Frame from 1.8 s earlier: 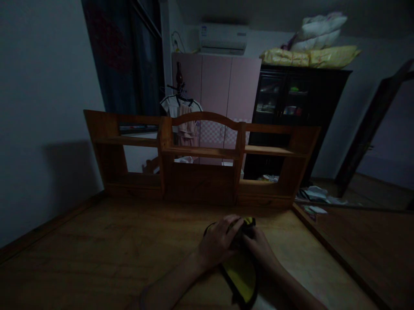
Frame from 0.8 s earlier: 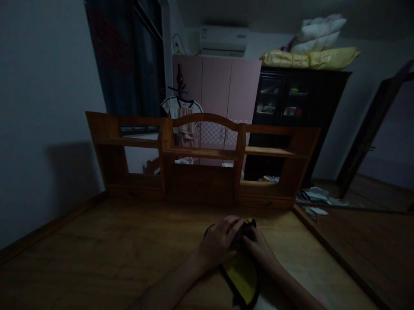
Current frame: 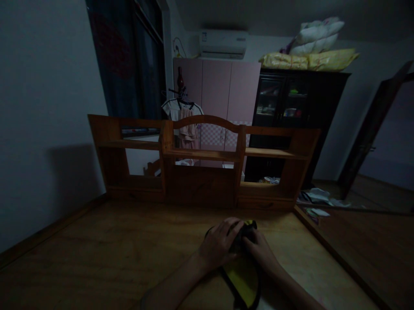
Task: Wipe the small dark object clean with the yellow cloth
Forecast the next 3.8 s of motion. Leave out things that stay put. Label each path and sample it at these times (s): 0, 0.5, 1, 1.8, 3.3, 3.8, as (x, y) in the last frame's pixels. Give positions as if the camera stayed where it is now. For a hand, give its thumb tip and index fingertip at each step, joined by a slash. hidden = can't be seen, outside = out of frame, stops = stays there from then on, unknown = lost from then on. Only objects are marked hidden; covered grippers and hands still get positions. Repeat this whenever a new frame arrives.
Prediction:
left hand: (241, 253)/(244, 223) (244, 253)/(244, 223) (243, 254)/(243, 223) (244, 255)/(243, 223) (239, 249)/(249, 231) (237, 253)/(246, 226)

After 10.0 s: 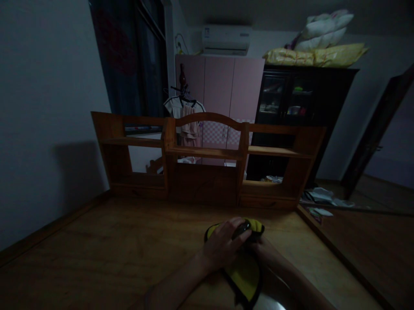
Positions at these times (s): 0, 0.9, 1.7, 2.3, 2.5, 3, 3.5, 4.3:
small dark glass cup: (241, 234) (240, 233) (240, 235) (240, 244) (240, 244) (241, 246) (243, 245) (241, 236)
yellow cloth with grey back: (242, 265) (242, 263) (242, 263) (245, 268) (246, 268) (241, 270) (236, 247) (231, 217)
left hand: (236, 244)/(251, 232) (240, 242)/(251, 233) (235, 247)/(252, 231) (246, 260)/(249, 228) (247, 262)/(248, 227) (248, 267)/(248, 224) (244, 264)/(249, 225) (238, 237)/(245, 221)

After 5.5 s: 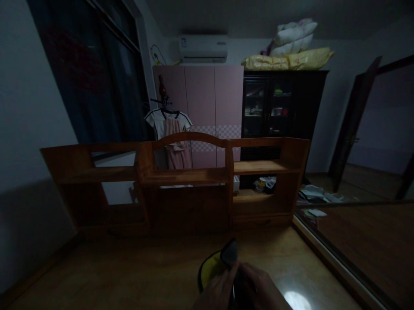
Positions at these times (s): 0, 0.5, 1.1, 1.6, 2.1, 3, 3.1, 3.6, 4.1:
small dark glass cup: (234, 294) (234, 292) (236, 281) (241, 290) (236, 290) (237, 288) stops
yellow cloth with grey back: (220, 267) (220, 266) (218, 268) (223, 267) (232, 279) (237, 298) (237, 300) (243, 308) (243, 309)
left hand: (227, 294)/(237, 262) (226, 287)/(237, 264) (234, 290)/(248, 276) (232, 302)/(243, 266) (237, 308)/(242, 266) outside/(243, 265) outside/(240, 261) (242, 308)/(230, 251) (241, 309)/(233, 253)
right hand: (241, 281)/(231, 269) (241, 275)/(240, 279) (245, 276)/(236, 261) (246, 272)/(237, 259) (248, 271)/(238, 255) (246, 270)/(239, 263) (248, 274)/(238, 262) (250, 265)/(240, 258) (244, 275)/(239, 260)

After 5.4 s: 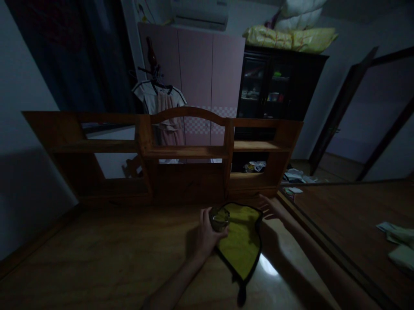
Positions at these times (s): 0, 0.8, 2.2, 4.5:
small dark glass cup: (220, 220) (219, 221) (229, 232) (227, 232)
yellow cloth with grey back: (240, 242) (241, 217) (241, 242) (240, 219)
left hand: (225, 227)/(213, 209) (226, 230)/(214, 210) (231, 246)/(226, 217) (230, 247)/(225, 216)
right hand: (261, 197)/(259, 207) (238, 180)/(240, 182) (233, 218)/(226, 219) (234, 224)/(227, 217)

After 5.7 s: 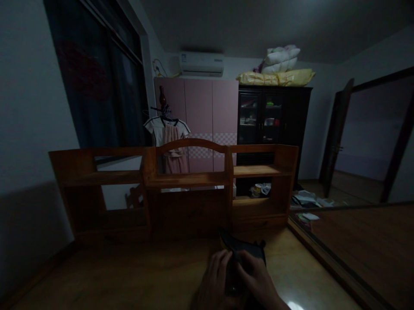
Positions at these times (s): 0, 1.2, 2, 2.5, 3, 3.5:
left hand: (241, 286)/(231, 253) (239, 296)/(231, 254) (238, 289)/(229, 253) (236, 285)/(231, 254) (232, 288)/(229, 253) (238, 286)/(230, 253)
right hand: (236, 263)/(233, 260) (238, 267)/(232, 263) (236, 269)/(232, 258) (234, 265)/(229, 257) (233, 270)/(229, 262) (237, 273)/(232, 258)

